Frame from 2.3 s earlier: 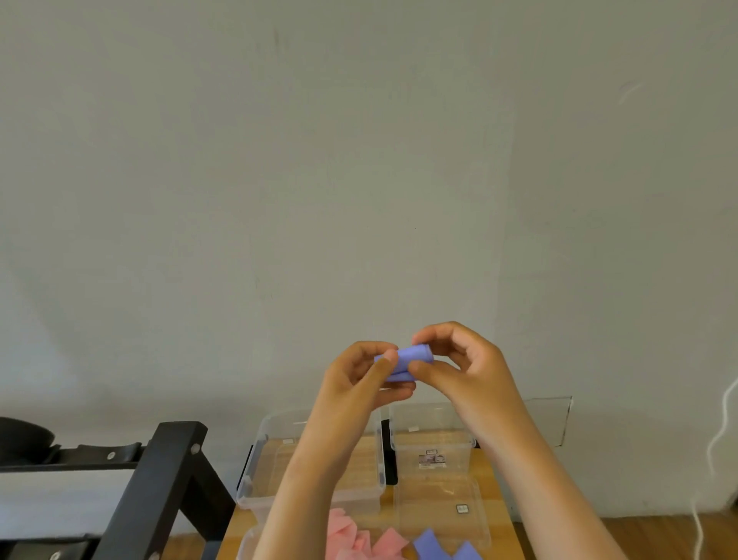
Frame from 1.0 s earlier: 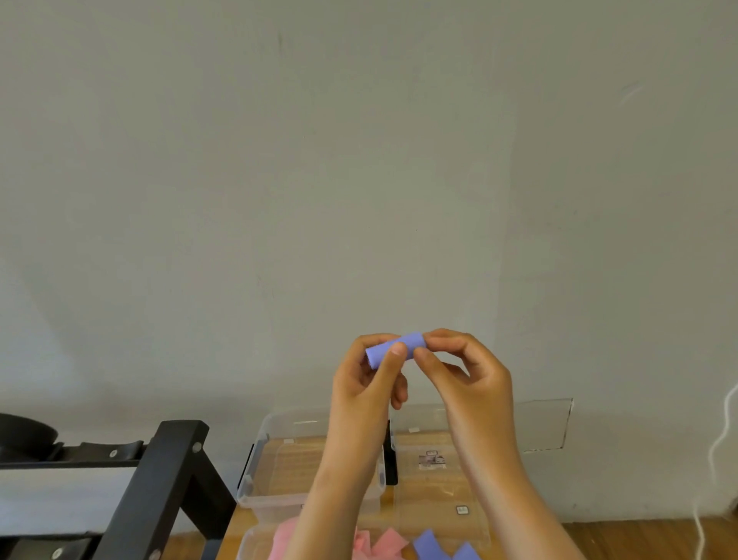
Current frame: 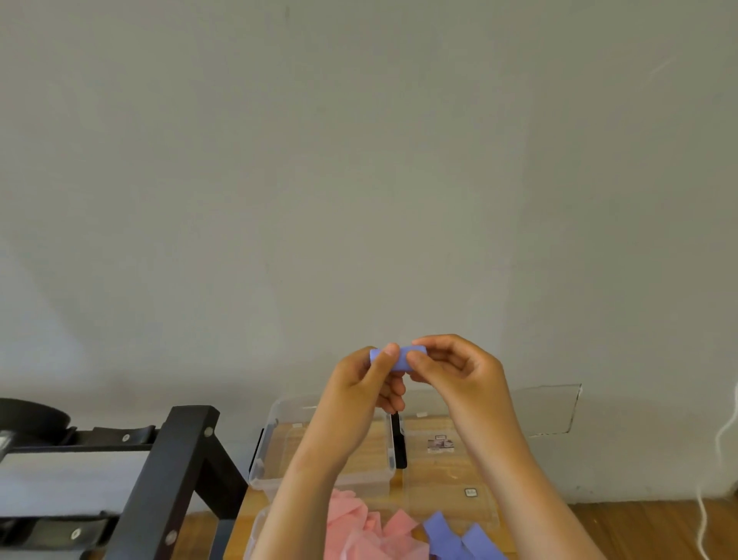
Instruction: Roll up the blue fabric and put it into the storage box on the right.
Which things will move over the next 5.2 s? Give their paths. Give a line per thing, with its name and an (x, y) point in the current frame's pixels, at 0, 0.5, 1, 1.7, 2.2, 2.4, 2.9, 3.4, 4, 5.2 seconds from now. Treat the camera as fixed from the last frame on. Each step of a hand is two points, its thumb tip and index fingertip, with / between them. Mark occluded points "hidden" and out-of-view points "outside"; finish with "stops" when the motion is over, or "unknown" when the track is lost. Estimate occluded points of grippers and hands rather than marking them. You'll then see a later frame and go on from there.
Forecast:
blue fabric strip: (399, 357) (348, 382) (383, 386) (415, 406) (413, 421) stops
left hand: (391, 343)/(422, 361) (341, 378)/(348, 377) (378, 384)/(376, 383) (399, 406)/(395, 399) (404, 417)/(399, 417) (404, 415)/(398, 408) stops
right hand: (411, 353)/(412, 346) (359, 377)/(359, 374) (394, 382)/(393, 380) (423, 404)/(423, 402) (418, 418)/(418, 422) (417, 420)/(419, 425) (415, 421)/(416, 425) (417, 427)/(419, 429) (426, 428)/(420, 429) (422, 420)/(415, 405)

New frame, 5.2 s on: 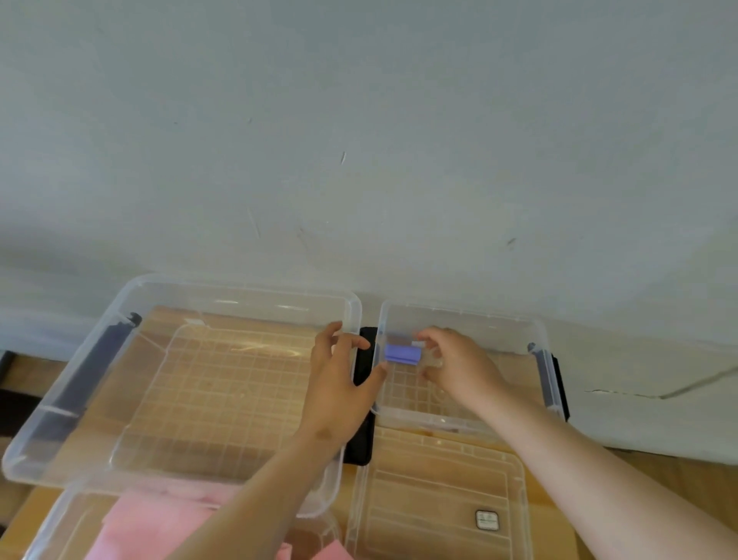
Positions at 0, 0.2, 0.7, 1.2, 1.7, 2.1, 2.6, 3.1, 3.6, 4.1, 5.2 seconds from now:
left hand: (384, 362)/(373, 344) (388, 388)/(372, 341) (373, 522)/(368, 471) outside/(358, 557) outside unknown
right hand: (423, 366)/(415, 333) (421, 369)/(413, 330) (405, 515)/(394, 468) outside (427, 551)/outside unknown

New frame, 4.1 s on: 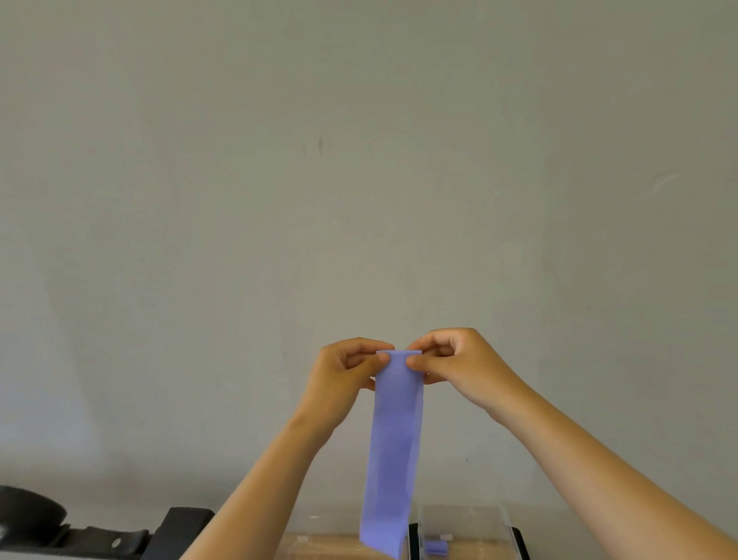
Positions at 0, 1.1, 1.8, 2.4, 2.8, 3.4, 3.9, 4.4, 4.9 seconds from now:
blue fabric strip: (393, 450) (410, 455) (403, 448) (392, 444) (396, 445) (395, 453) (386, 478) (383, 499) (390, 508)
left hand: (381, 357)/(391, 354) (379, 354)/(381, 346) (378, 360)/(380, 361) (366, 358)/(369, 360) (361, 357)/(361, 364) (365, 356)/(379, 356) (367, 399)/(372, 387) (364, 405)/(365, 411) (367, 419)/(365, 424)
right hand: (407, 359)/(405, 356) (409, 348)/(409, 349) (408, 344)/(410, 343) (409, 356)/(407, 358) (408, 359)/(407, 361) (406, 354)/(409, 357) (399, 395)/(401, 390) (394, 406)/(393, 409) (385, 418)/(391, 419)

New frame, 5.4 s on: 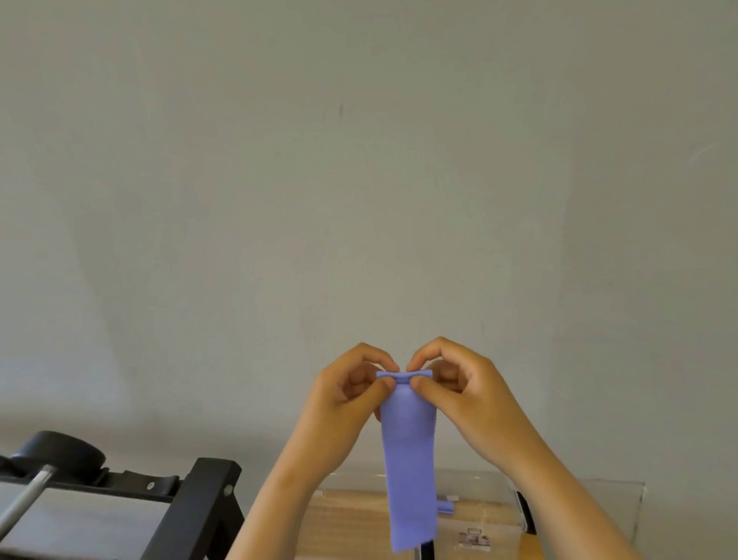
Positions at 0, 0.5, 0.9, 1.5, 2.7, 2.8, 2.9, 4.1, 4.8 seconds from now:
blue fabric strip: (409, 454) (401, 462) (411, 469) (408, 476) (416, 444) (421, 441) (420, 441) (407, 434) (402, 442)
left hand: (385, 378)/(395, 377) (387, 385)/(395, 379) (396, 392)/(400, 372) (400, 398)/(399, 387) (392, 393)/(395, 384) (392, 394)/(393, 376) (393, 388)/(389, 370) (381, 378)/(387, 380) (391, 395)/(376, 377)
right hand: (414, 375)/(410, 378) (419, 385)/(414, 378) (413, 388)/(408, 380) (409, 390)/(409, 388) (411, 393)/(415, 378) (413, 389)/(417, 379) (414, 392)/(416, 383) (419, 379)/(427, 371) (418, 391)/(420, 373)

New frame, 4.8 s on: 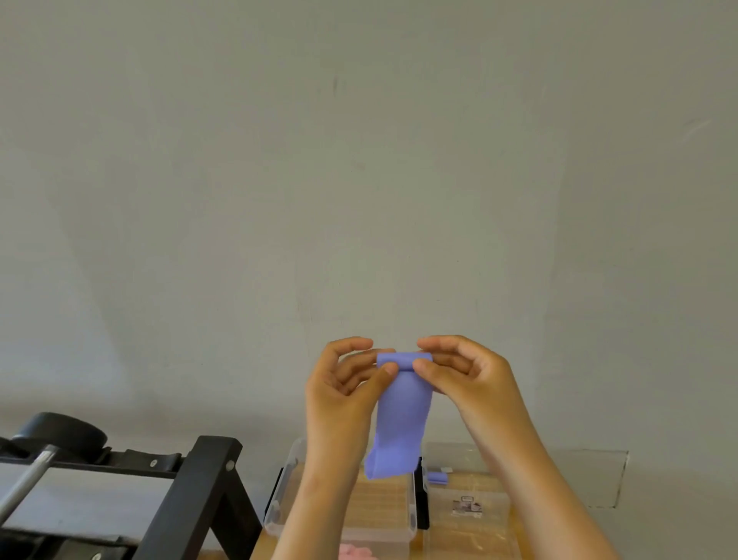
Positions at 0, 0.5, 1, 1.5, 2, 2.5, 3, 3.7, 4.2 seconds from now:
blue fabric strip: (401, 410) (404, 410) (405, 407) (417, 401) (412, 404) (411, 398) (406, 392) stops
left hand: (390, 366)/(375, 349) (390, 374)/(392, 361) (385, 361)/(391, 355) (393, 357)/(400, 345) (394, 362)/(396, 349) (398, 380)/(387, 352) (391, 373)/(395, 360) (387, 368)/(401, 359) (391, 379)/(392, 360)
right hand: (416, 362)/(417, 345) (410, 368)/(415, 350) (414, 365)/(418, 352) (413, 358)/(409, 359) (419, 363)/(419, 352) (416, 368)/(418, 359) (407, 372)/(414, 358) (418, 375)/(416, 363) (410, 373)/(413, 356)

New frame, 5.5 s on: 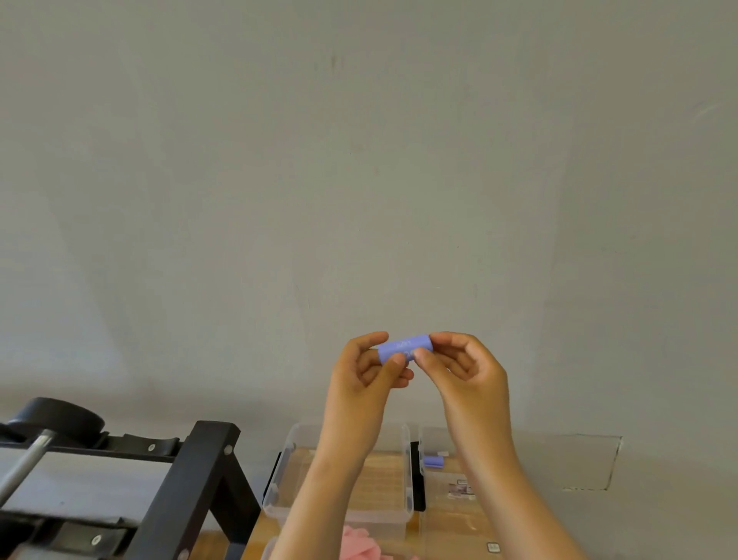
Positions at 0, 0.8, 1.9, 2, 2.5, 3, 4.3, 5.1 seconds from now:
blue fabric strip: (405, 348) (377, 374) (439, 420) (438, 427) (439, 446) (437, 464) stops
left hand: (398, 351)/(392, 333) (377, 377)/(375, 363) (430, 420)/(428, 424) (430, 426)/(426, 431) (421, 444)/(409, 435) (424, 457)/(412, 441) stops
right hand: (419, 350)/(428, 339) (396, 367)/(402, 362) (446, 422)/(449, 422) (446, 430)/(447, 428) (444, 451)/(444, 447) (444, 468)/(444, 463) stops

